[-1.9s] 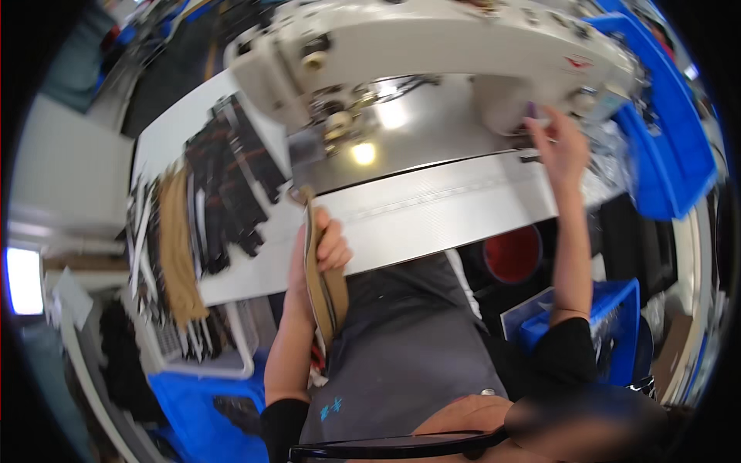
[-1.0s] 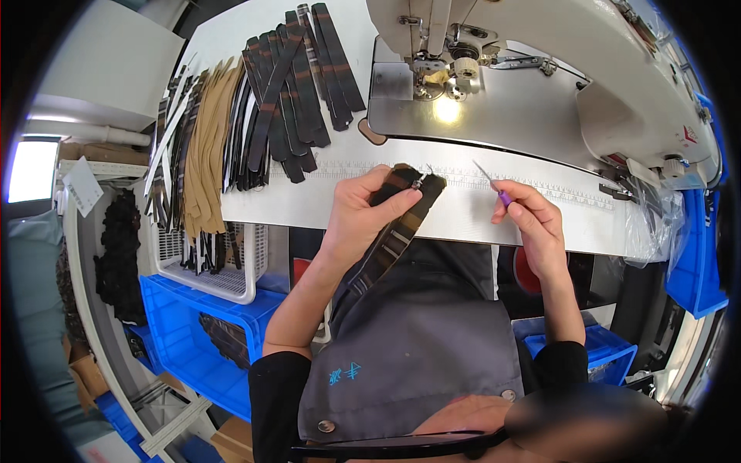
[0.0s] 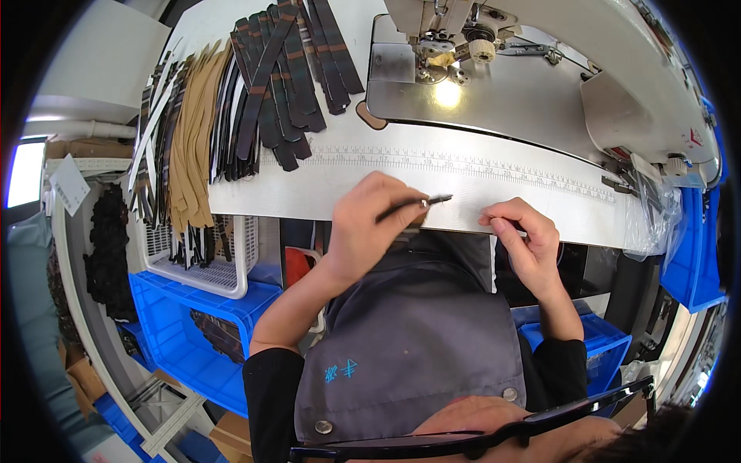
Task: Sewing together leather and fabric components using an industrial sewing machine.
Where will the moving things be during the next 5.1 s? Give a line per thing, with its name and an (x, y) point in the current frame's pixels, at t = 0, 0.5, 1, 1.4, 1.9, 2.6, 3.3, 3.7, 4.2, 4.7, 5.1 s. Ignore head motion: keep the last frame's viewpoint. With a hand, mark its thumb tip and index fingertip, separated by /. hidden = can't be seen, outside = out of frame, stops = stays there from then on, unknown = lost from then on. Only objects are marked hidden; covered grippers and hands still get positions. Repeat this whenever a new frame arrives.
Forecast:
tan and plaid zipper panel: (411, 215) (406, 224) (407, 226) (412, 237) (434, 251) (432, 242) (425, 239) (425, 226) (423, 229) stops
purple-handled awl: (498, 222) (482, 219) (465, 216) (452, 213) (455, 221) (459, 232) hidden hidden hidden hidden hidden
left hand: (412, 210)/(420, 192) (423, 197)/(428, 192) (426, 200)/(430, 195) (432, 222)/(430, 215) (430, 244)/(429, 241) (440, 239)/(432, 220) (426, 241)/(425, 226) (438, 208)/(438, 200) (436, 211)/(437, 204) (435, 213)/(434, 204) (431, 216)/(433, 207)
right hand: (495, 221)/(486, 203) (482, 216)/(449, 184) (480, 216)/(448, 185) (470, 223)/(457, 208) (460, 242)/(462, 233) (463, 227)/(468, 222) (458, 242)/(458, 236) (484, 217)/(461, 190) (483, 224)/(452, 196) (483, 226)/(452, 198) (469, 223)/(448, 195)

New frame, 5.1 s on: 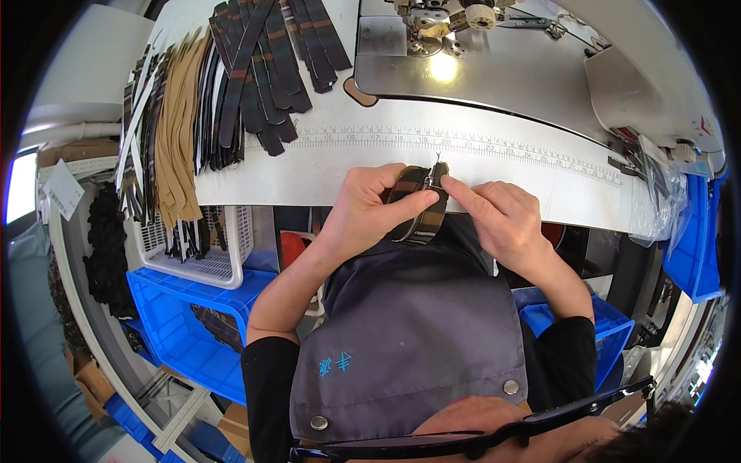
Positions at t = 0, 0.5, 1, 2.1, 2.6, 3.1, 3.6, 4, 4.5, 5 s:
tan and plaid zipper panel: (418, 216) (415, 220) (429, 257) (417, 217) (416, 220) stops
left hand: (429, 199)/(430, 189) (426, 203)/(423, 203) (415, 248)/(425, 240) (441, 200)/(438, 187) (441, 202)/(438, 187) (435, 196)/(430, 189) stops
right hand: (470, 205)/(446, 176) (458, 205)/(453, 191) (463, 243)/(454, 233) (482, 207)/(458, 180) (474, 206)/(449, 178) (462, 204)/(440, 170) (459, 195)/(440, 168) (464, 194)/(445, 165) (476, 204)/(450, 172) (470, 204)/(446, 173)

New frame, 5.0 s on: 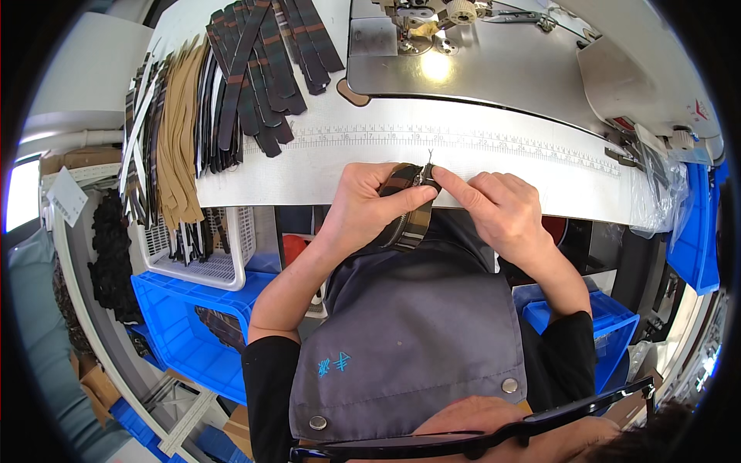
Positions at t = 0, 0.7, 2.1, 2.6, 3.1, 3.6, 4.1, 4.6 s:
left hand: (428, 192)/(430, 183) (425, 192)/(428, 185) (427, 196)/(429, 186) (427, 190)/(428, 184) (426, 194)/(427, 193) (426, 192)/(422, 198) (428, 194)/(429, 188) (426, 193)/(426, 192)

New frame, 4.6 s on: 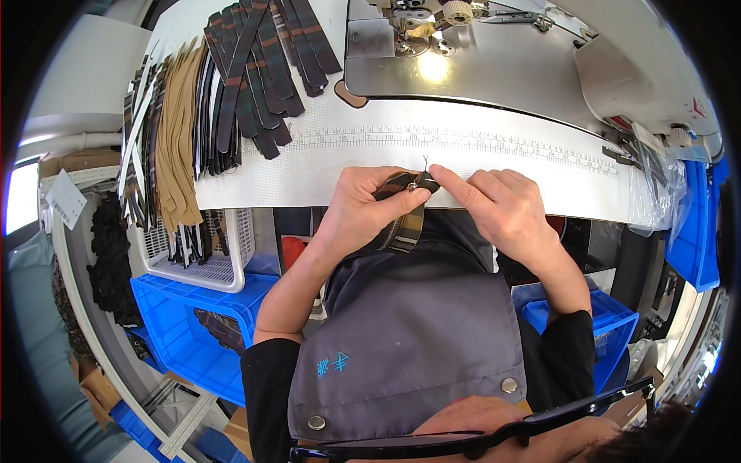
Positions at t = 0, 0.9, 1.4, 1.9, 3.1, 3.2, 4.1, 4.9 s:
tan and plaid zipper panel: (402, 221) (403, 221) (403, 219) (401, 210) (359, 216) (347, 198) (263, 164) (297, 168)
purple-handled awl: hidden hidden hidden hidden (686, 153) (695, 165) (643, 120) (643, 120)
left hand: (424, 193)/(424, 192) (424, 195)/(425, 194) (422, 188)/(421, 194) (423, 186)/(427, 178) (326, 103)/(340, 173) (296, 91)/(319, 146) (179, 76)/(185, 108) (339, 191)/(351, 130)
right hand: (469, 197)/(438, 164) (458, 196)/(432, 166) (451, 189)/(432, 158) (523, 165)/(512, 132) (683, 151)/(681, 146) (689, 157)/(687, 148) (615, 134)/(617, 114) (389, 159)/(386, 151)

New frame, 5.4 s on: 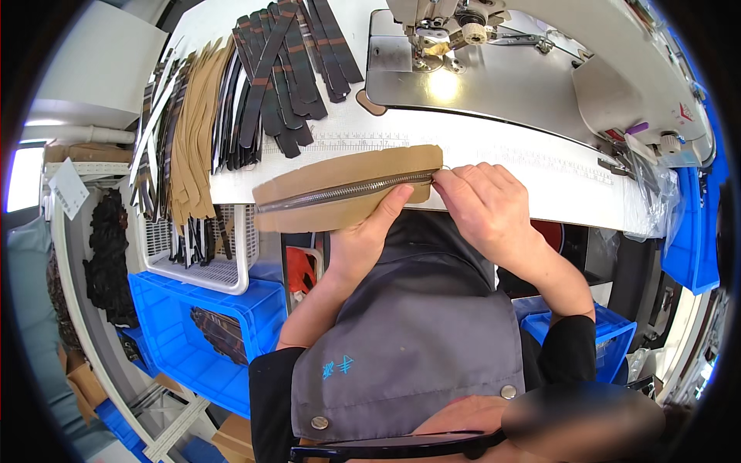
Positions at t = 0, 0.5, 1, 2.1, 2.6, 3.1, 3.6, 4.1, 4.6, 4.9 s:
tan and plaid zipper panel: (347, 190) (358, 181) (307, 218) hidden hidden hidden hidden hidden hidden hidden
tan fabric strip: hidden hidden hidden hidden hidden (220, 83) (237, 114) (392, 135) (408, 139) (425, 137)
tan fabric strip: hidden hidden hidden hidden hidden (218, 85) (239, 115) (409, 140) (412, 145) (429, 144)
dark plaid strip with white backing: hidden hidden hidden hidden (146, 142) (160, 106) (141, 110) (198, 84) (212, 91) (212, 91)
left hand: (402, 188)/(399, 170) (405, 180)/(404, 167) (263, 201)/(270, 172) (174, 163)/(174, 159) (155, 119)/(155, 120) (172, 102)/(167, 101) (150, 94)/(146, 101) (198, 102)/(198, 99) (376, 80)/(384, 54) (366, 86)/(376, 74)
right hand: (453, 193)/(445, 176) (461, 168)/(465, 170) (403, 224)/(397, 221) (254, 114)/(249, 113) (226, 117)/(228, 114) (212, 88)/(210, 90) (240, 101)/(240, 99) (434, 176)/(438, 167) (424, 191)/(408, 173) (438, 173)/(436, 139)

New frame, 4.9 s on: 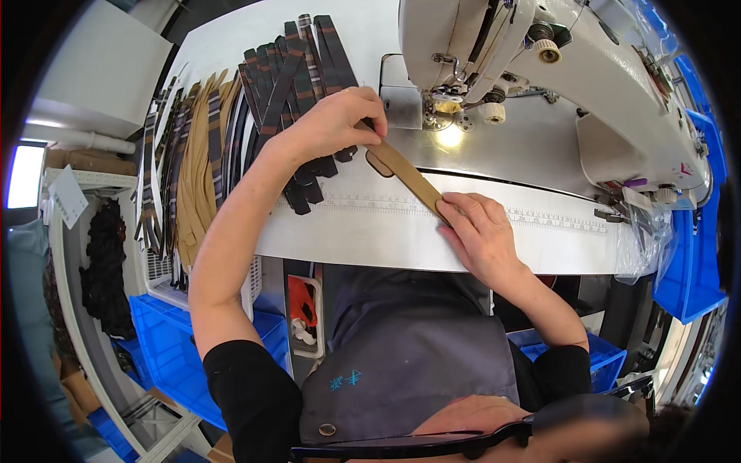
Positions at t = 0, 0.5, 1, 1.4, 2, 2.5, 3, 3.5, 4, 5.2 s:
tan fabric strip: (433, 201) (446, 192) (442, 193) (397, 140) (438, 186) (232, 167) (298, 141) (309, 146) stops
tan fabric strip: (435, 204) (448, 197) (444, 200) (443, 201) (446, 205) (443, 206) (421, 207) (403, 213) (388, 207) (409, 200)
dark zipper: hidden hidden hidden hidden hidden hidden hidden hidden (601, 219) (532, 186)
left hand: (376, 140)/(386, 127) (338, 132)/(348, 121) (376, 129)/(389, 125) (281, 110)/(302, 95) (388, 119)/(386, 86) (257, 126)/(245, 124) (423, 186)/(410, 137) (405, 145)/(410, 113) (396, 139)/(403, 113) (519, 227)/(514, 245)
right hand: (443, 230)/(443, 200) (455, 234)/(460, 203) (454, 231)/(459, 201) (455, 230)/(455, 199) (454, 227)/(456, 199) (446, 234)/(446, 205) (467, 142)/(461, 144) (467, 178)/(467, 158) (622, 226)/(626, 207) (519, 230)/(520, 218)

